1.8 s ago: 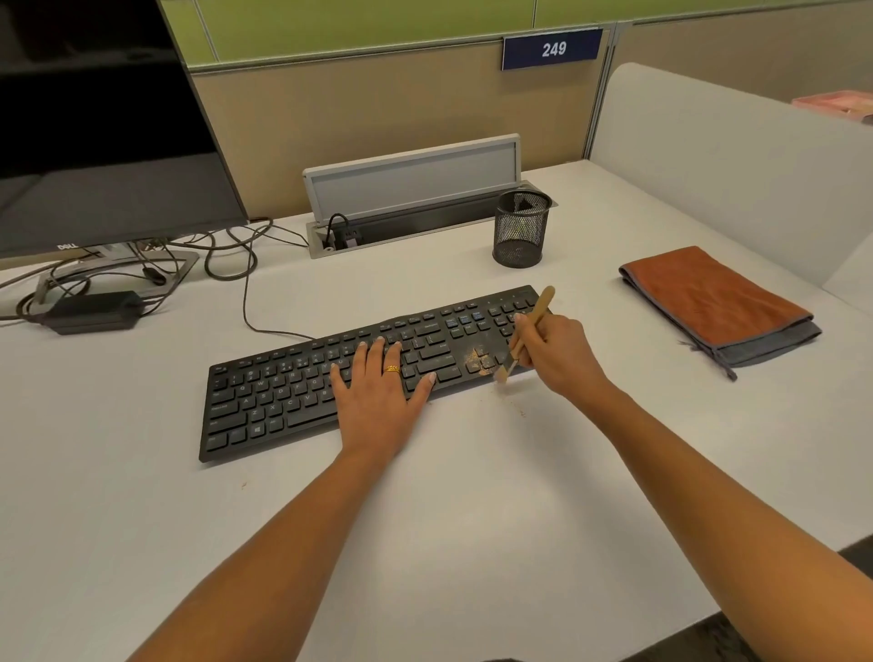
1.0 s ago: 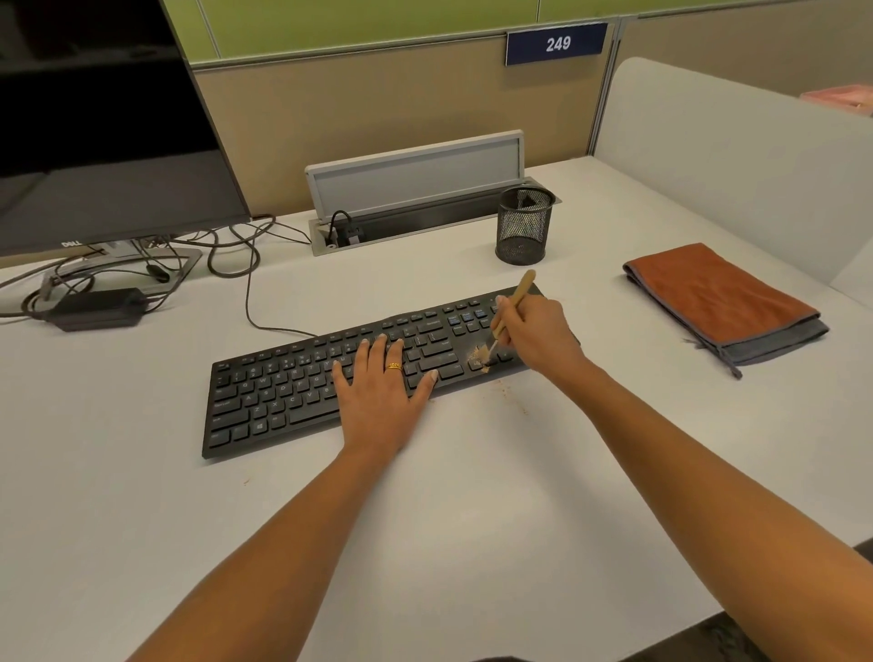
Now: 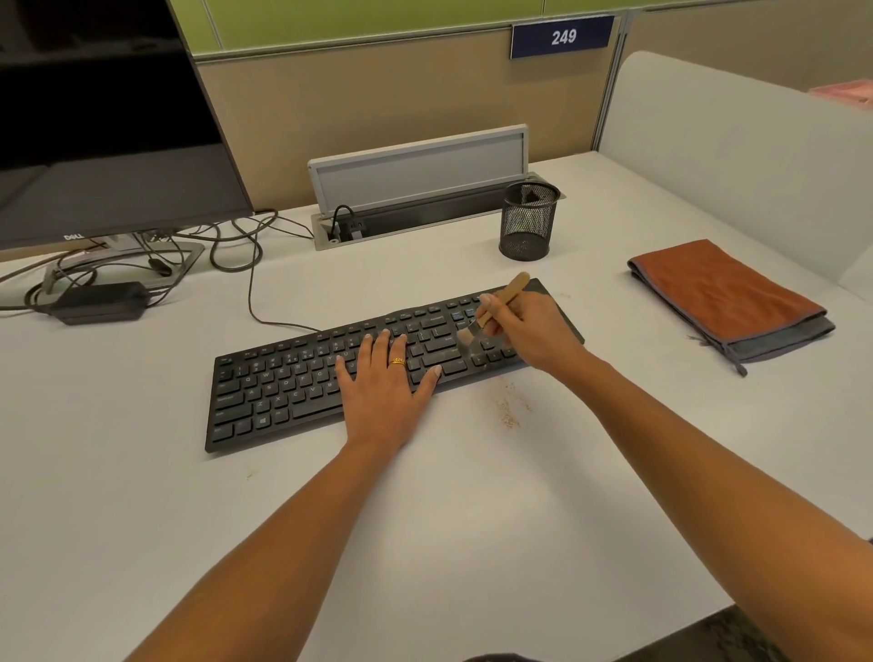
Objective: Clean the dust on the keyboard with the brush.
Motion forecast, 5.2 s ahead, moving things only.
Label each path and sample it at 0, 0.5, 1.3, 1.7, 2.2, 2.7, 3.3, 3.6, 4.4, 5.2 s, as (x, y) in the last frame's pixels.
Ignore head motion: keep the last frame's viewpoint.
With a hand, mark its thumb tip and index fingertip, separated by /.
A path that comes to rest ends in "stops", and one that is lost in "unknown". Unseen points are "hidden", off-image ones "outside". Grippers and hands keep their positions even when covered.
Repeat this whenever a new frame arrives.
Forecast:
wooden-handled brush: (494, 306) (492, 311) (487, 326) (494, 327) (518, 314) (503, 311) (519, 316) (513, 315) (499, 301) (519, 310)
right hand: (484, 291)/(478, 321) (478, 298)/(491, 330) (476, 304)/(483, 337) (481, 311)/(494, 347) (507, 292)/(510, 323) (485, 304)/(497, 322) (504, 294)/(506, 326) (500, 291)/(499, 325) (484, 292)/(488, 313) (503, 292)/(508, 327)

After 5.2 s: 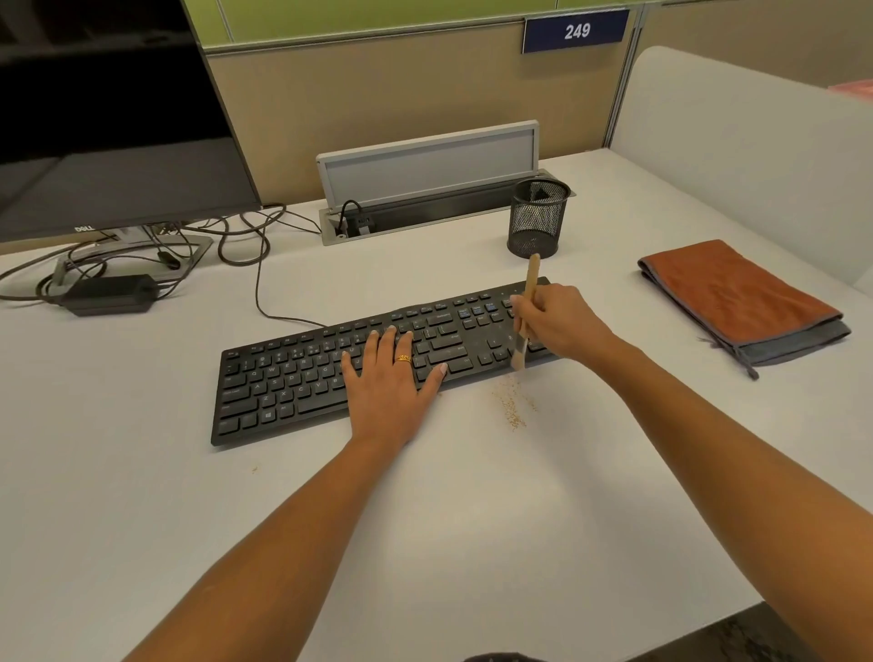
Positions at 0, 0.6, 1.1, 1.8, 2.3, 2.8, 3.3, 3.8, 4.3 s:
wooden-handled brush: (527, 310) (513, 296) (511, 290) (493, 289) (500, 285) (511, 299) (540, 317) (540, 293) (524, 278)
right hand: (511, 291)/(515, 326) (495, 301)/(505, 314) (497, 284)/(503, 306) (477, 282)/(478, 305) (485, 274)/(487, 301) (498, 288)/(505, 314) (528, 300)/(533, 329) (530, 278)/(526, 304) (511, 267)/(517, 290)

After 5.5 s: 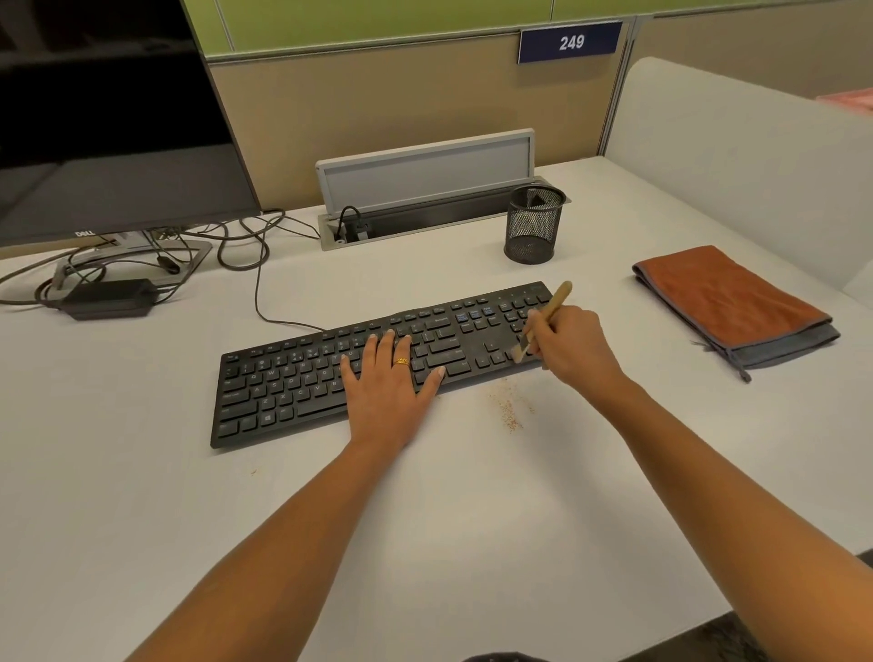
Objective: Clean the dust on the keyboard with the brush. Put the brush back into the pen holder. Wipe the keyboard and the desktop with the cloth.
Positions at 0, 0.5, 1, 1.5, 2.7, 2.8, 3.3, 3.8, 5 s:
wooden-handled brush: (540, 319) (564, 324) (512, 324) (514, 321) (529, 344) (572, 331) (645, 375) (671, 392) (671, 392)
orange and grey cloth: (733, 303) (733, 303) (733, 303) (733, 303) (733, 303) (733, 303) (733, 303) (733, 303) (656, 251)
left hand: (437, 364)/(401, 330) (436, 364)/(402, 331) (436, 365)/(402, 331) (435, 363)/(401, 329) (455, 377)/(403, 331) (455, 377)/(404, 331) (454, 378)/(402, 332) (453, 378)/(401, 333) (447, 374)/(404, 338)
right hand: (532, 304)/(527, 336) (559, 306)/(555, 338) (497, 311)/(500, 341) (500, 305)/(496, 333) (514, 329)/(507, 356) (555, 314)/(549, 345) (633, 365)/(627, 349) (692, 315)/(694, 317) (650, 231)/(663, 232)

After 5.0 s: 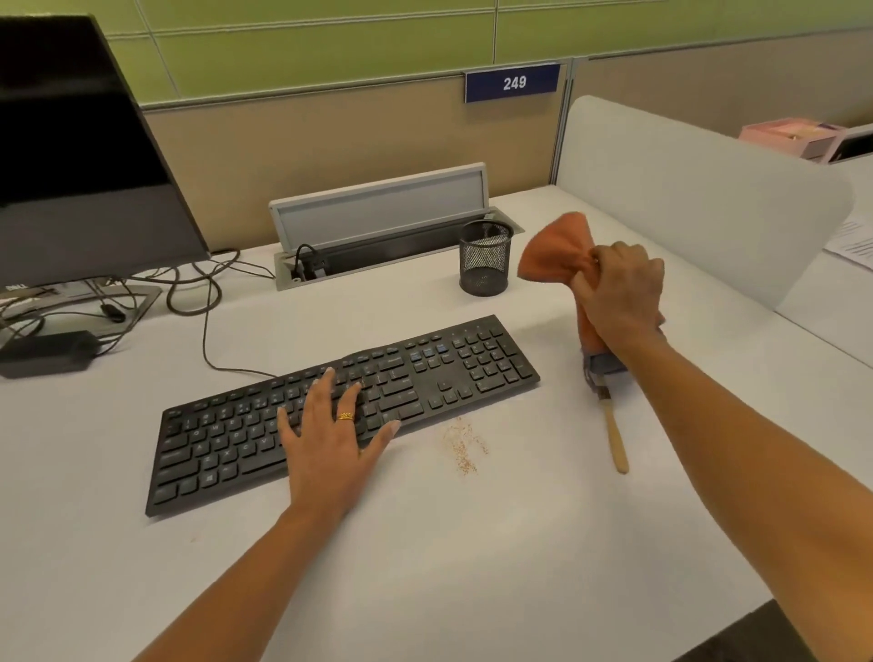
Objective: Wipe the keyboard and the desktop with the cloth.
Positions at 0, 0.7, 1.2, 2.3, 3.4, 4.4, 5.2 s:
orange and grey cloth: (589, 287) (318, 382) (204, 443) (568, 389) (544, 341) (461, 469) (398, 500)
black keyboard: (348, 405) (348, 405) (348, 405) (348, 405) (295, 342) (339, 350) (352, 360)
left hand: (393, 420)/(353, 382) (145, 475)/(110, 470) (160, 474)/(111, 458) (351, 457)/(321, 365) (316, 390)/(308, 310) (345, 388)/(343, 314) (355, 400)/(357, 334)
right hand: (585, 265)/(599, 264) (301, 383)/(297, 363) (193, 451)/(157, 424) (583, 368)/(590, 340) (498, 332)/(493, 302) (433, 439)/(414, 411) (375, 380)/(371, 336)

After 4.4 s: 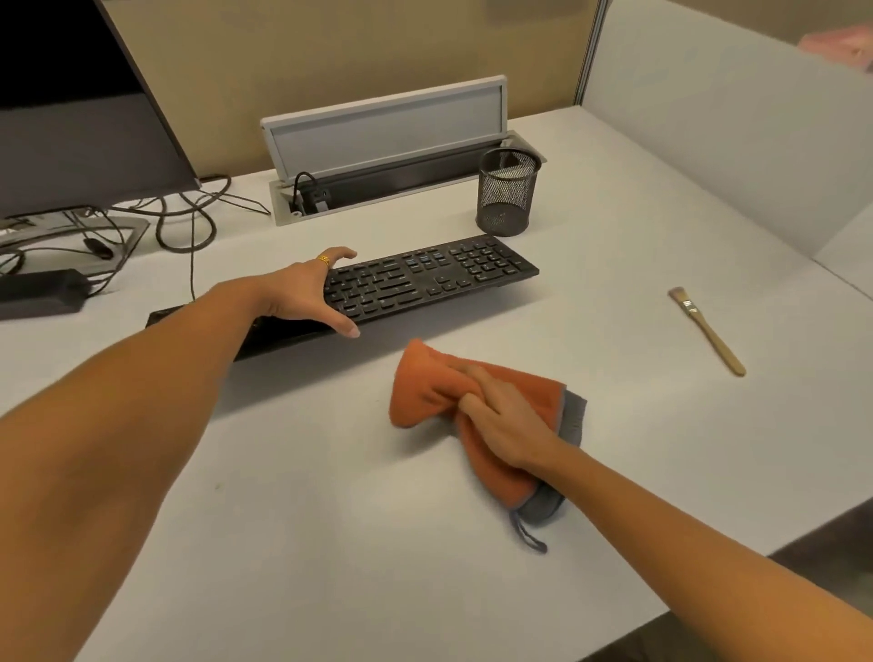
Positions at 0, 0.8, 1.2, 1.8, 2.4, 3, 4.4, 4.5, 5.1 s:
orange and grey cloth: (487, 423) (421, 450) (421, 450) (421, 450) (577, 413) (266, 442) (295, 501) (255, 539) (555, 587)
black keyboard: (357, 296) (372, 307) (367, 305) (368, 303) (366, 302) (381, 304) (364, 337) stops
left hand: (362, 335)/(357, 254) (373, 348)/(371, 277) (364, 354)/(357, 271) (229, 361)/(245, 321) (225, 353)/(239, 312) (233, 366)/(245, 322) outside outside (166, 610)/(136, 566)
right hand: (459, 393)/(436, 361) (397, 329)/(391, 281) (419, 315)/(394, 281) (349, 411)/(348, 343) (518, 373)/(522, 339) (206, 448)/(198, 423) (232, 498)/(224, 471) (186, 548)/(173, 518) (478, 627)/(475, 557)

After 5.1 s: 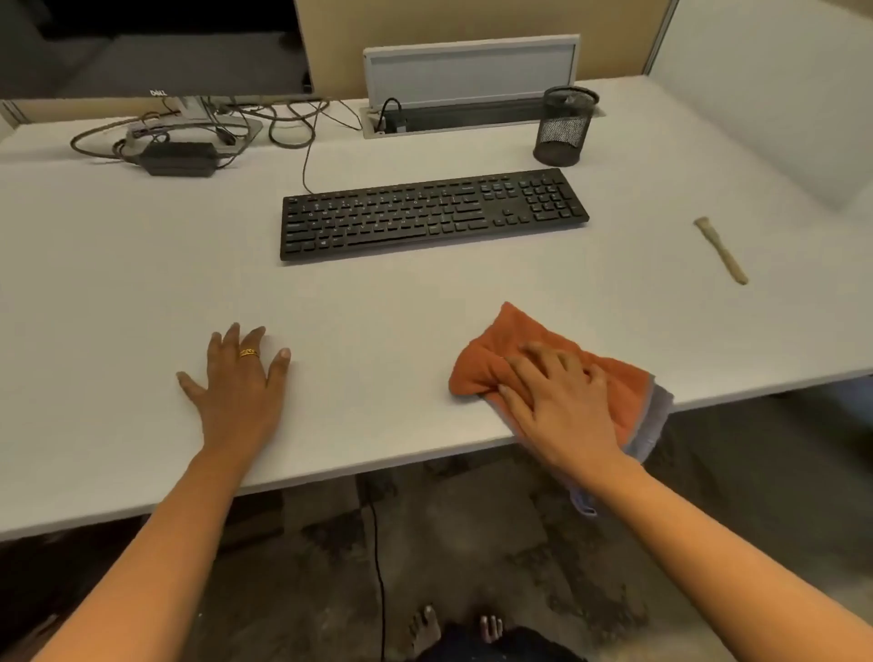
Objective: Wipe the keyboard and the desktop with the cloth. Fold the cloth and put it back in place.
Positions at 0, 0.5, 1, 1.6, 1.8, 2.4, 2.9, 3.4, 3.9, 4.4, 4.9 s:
orange and grey cloth: (562, 389) (673, 452) (551, 457) (555, 498) (586, 470) (647, 407) (627, 271) (679, 155) (691, 173) (704, 171) (704, 171)
left hand: (280, 352)/(259, 328) (378, 334)/(361, 307) (551, 436)/(546, 411) (541, 451)/(541, 450) (570, 446)/(573, 406) (621, 365)/(637, 342) (601, 209)/(598, 209) (648, 151)/(630, 133) (665, 175)/(649, 158) (671, 201)/(660, 179) (575, 215)/(558, 195)
right hand: (502, 384)/(503, 363) (676, 430)/(684, 421) (550, 414)/(567, 409) (597, 501)/(592, 479) (644, 498)/(647, 490) (767, 434)/(674, 376) (683, 250)/(679, 230) (720, 128)/(714, 122) (731, 148)/(727, 143) (693, 179)/(704, 167) (681, 230)/(695, 222)

